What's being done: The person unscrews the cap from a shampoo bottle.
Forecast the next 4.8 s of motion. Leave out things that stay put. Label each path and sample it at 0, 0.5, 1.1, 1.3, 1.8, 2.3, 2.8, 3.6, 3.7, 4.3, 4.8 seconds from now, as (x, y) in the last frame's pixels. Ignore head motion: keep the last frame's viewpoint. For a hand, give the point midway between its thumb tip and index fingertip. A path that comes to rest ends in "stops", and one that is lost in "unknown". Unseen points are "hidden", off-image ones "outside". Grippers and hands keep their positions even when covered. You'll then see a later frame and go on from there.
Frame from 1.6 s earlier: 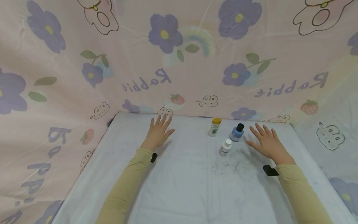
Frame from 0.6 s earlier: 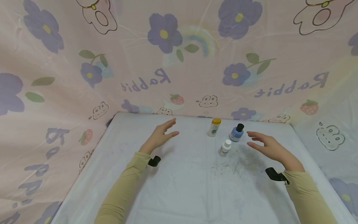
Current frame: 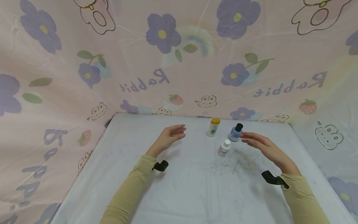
small white shampoo bottle: (224, 149) (224, 149) (224, 149) (224, 149) (224, 149) (224, 149) (224, 149) (218, 148) (217, 148) (209, 151) (203, 152)
white bottle cap: (227, 142) (227, 142) (227, 142) (227, 142) (227, 142) (227, 142) (227, 142) (221, 142) (220, 143) (212, 145) (208, 145)
left hand: (186, 131) (201, 142) (210, 149) (213, 149) (221, 150) (224, 151) (224, 151) (221, 150) (219, 150) (212, 154) (207, 153)
right hand: (248, 138) (244, 139) (240, 142) (237, 143) (233, 144) (230, 143) (228, 143) (222, 143) (220, 144) (213, 147) (209, 146)

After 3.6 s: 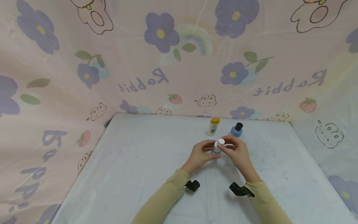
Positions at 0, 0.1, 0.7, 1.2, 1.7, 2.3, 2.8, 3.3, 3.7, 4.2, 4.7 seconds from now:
small white shampoo bottle: (218, 147) (216, 148) (208, 151) (203, 151) (200, 151) stops
white bottle cap: (221, 142) (220, 142) (212, 145) (208, 145) (207, 146) (206, 147) (205, 146) (206, 147) stops
left hand: (221, 150) (219, 150) (212, 154) (206, 153) stops
right hand: (222, 143) (220, 143) (212, 146) (209, 146) stops

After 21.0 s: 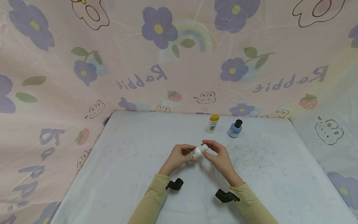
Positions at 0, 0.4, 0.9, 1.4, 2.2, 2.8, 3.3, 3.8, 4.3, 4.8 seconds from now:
small white shampoo bottle: (195, 153) (194, 153) (194, 153) (194, 153) (194, 151) (192, 151) (190, 150) (183, 146) (178, 139) (176, 134)
white bottle cap: (204, 147) (205, 147) (205, 148) (205, 148) (208, 145) (209, 144) (208, 143) (203, 141) (197, 139) (192, 135)
left hand: (199, 155) (199, 155) (199, 155) (199, 156) (197, 154) (195, 153) (192, 152) (185, 148) (179, 141) (179, 135)
right hand: (204, 148) (205, 147) (205, 148) (205, 148) (209, 145) (209, 144) (208, 142) (204, 142) (198, 139) (193, 136)

